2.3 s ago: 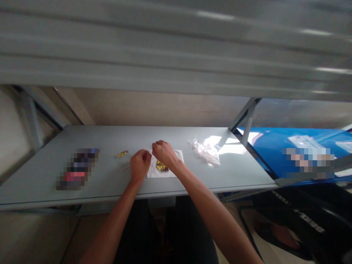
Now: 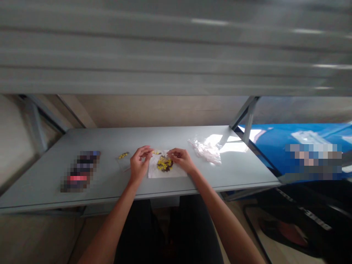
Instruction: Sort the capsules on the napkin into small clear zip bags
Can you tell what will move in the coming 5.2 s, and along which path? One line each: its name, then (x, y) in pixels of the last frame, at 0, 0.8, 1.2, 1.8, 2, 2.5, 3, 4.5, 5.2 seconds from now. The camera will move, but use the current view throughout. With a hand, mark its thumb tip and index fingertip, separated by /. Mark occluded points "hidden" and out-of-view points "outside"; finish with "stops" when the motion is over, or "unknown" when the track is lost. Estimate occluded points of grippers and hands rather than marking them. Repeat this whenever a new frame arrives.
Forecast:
small clear zip bag: (158, 153) (158, 153) (161, 155) (161, 154) (164, 153) (205, 149) hidden hidden hidden
small clear zip bag: (124, 160) (124, 160) (124, 160) (124, 160) (124, 160) (124, 160) (128, 158) (134, 155) (139, 162)
left hand: (152, 152)/(150, 147) (153, 152)/(153, 150) (159, 156)/(158, 154) (157, 156)/(156, 152) (157, 155)/(155, 151) (155, 155)/(155, 153) (130, 157)/(131, 153) (134, 156)/(132, 153) (140, 157)/(140, 158)
right hand: (168, 156)/(167, 155) (168, 155)/(166, 157) (168, 155)/(166, 156) (167, 155)/(166, 156) (172, 150)/(171, 151) (204, 144)/(205, 143) (188, 148)/(184, 147) (139, 154)/(134, 151) (144, 159)/(138, 162)

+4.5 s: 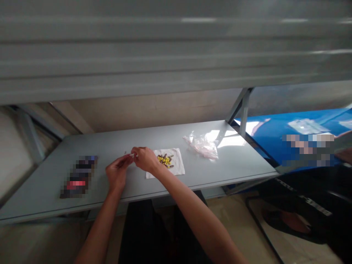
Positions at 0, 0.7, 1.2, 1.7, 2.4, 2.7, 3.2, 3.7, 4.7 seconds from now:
small clear zip bag: (131, 157) (136, 163) (138, 161) (131, 156) (140, 155) (148, 151) (155, 151) (160, 151) (210, 148)
left hand: (131, 158)/(129, 155) (137, 159)/(137, 160) (139, 161)/(140, 164) (130, 159)/(130, 153) (135, 156)/(136, 149) (146, 151)/(143, 145) (153, 146)/(152, 140) (153, 148)/(152, 144) (160, 160)/(162, 155)
right hand: (136, 156)/(131, 152) (142, 160)/(136, 164) (144, 159)/(142, 162) (141, 155)/(137, 159) (146, 154)/(146, 155) (162, 152)/(158, 146) (165, 151)/(165, 151) (167, 151)/(168, 152) (210, 145)/(209, 143)

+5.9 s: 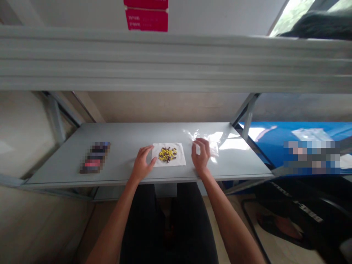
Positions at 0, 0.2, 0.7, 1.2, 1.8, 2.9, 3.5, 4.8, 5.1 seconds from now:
small clear zip bag: (198, 147) (159, 153) (154, 155) (155, 157) (154, 159) (152, 157) (150, 159) (147, 157) (147, 154)
left hand: (155, 157)/(155, 147) (151, 155)/(145, 143) (149, 153)/(147, 149) (160, 162)/(153, 146) (159, 162)/(156, 149) (159, 163)/(155, 148) (159, 163)/(155, 149) (154, 158)/(148, 147) (154, 157)/(147, 144)
right hand: (193, 146)/(191, 143) (165, 155)/(162, 152) (161, 155)/(163, 152) (159, 155)/(158, 155) (157, 160)/(156, 162) (174, 155)/(173, 156) (156, 157)/(152, 157) (159, 155)/(155, 153) (173, 155)/(171, 155)

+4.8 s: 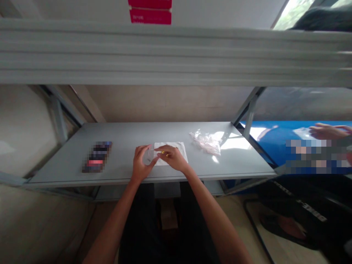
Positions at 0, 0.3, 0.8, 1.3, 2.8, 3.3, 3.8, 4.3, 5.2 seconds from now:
small clear zip bag: (150, 155) (149, 152) (158, 158) (156, 157) (155, 157) (155, 159) stops
left hand: (156, 156)/(151, 146) (157, 155)/(149, 143) (166, 164)/(162, 150) (162, 160)/(158, 149) (162, 160)/(158, 149) (165, 164)/(162, 152) stops
right hand: (161, 153)/(157, 151) (175, 154)/(173, 154) (172, 156)/(170, 157) (166, 155)/(162, 154) (180, 153)/(176, 151) (172, 154)/(170, 155) (177, 153)/(173, 153) (173, 154)/(171, 155) (176, 157)/(173, 156)

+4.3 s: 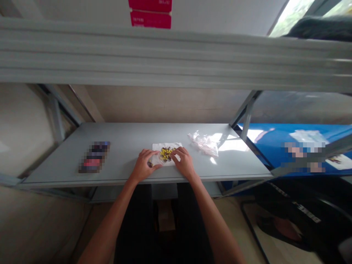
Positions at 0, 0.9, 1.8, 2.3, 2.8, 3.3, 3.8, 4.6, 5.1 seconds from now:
small clear zip bag: (153, 160) (154, 160) (154, 160) (159, 166) stops
left hand: (163, 165)/(160, 153) (163, 166)/(161, 153) (161, 160)/(157, 153) (155, 156)/(156, 157) (159, 157)/(159, 159) stops
right hand: (171, 155)/(169, 155) (174, 158)/(171, 157) (158, 159)/(157, 162) (161, 157)/(163, 161) (161, 158)/(161, 155) (161, 157)/(161, 159) stops

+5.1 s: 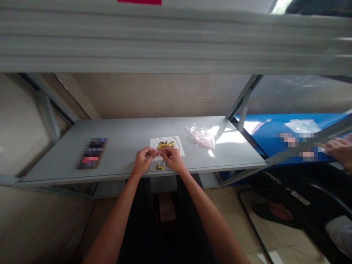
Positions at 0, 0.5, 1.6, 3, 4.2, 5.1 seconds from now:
small clear zip bag: (158, 161) (158, 160) (159, 160) (139, 142) (129, 142) (129, 142)
small clear zip bag: hidden hidden hidden hidden (203, 135) (157, 155)
left hand: (158, 151)/(156, 153) (158, 152)/(156, 153) (156, 151)/(155, 155) (143, 143)/(141, 136) (137, 148)/(137, 145) (164, 160)/(158, 145)
right hand: (159, 151)/(159, 154) (160, 151)/(160, 154) (161, 149)/(164, 154) (169, 143)/(164, 151) (205, 131)/(201, 131) (164, 154)/(162, 154)

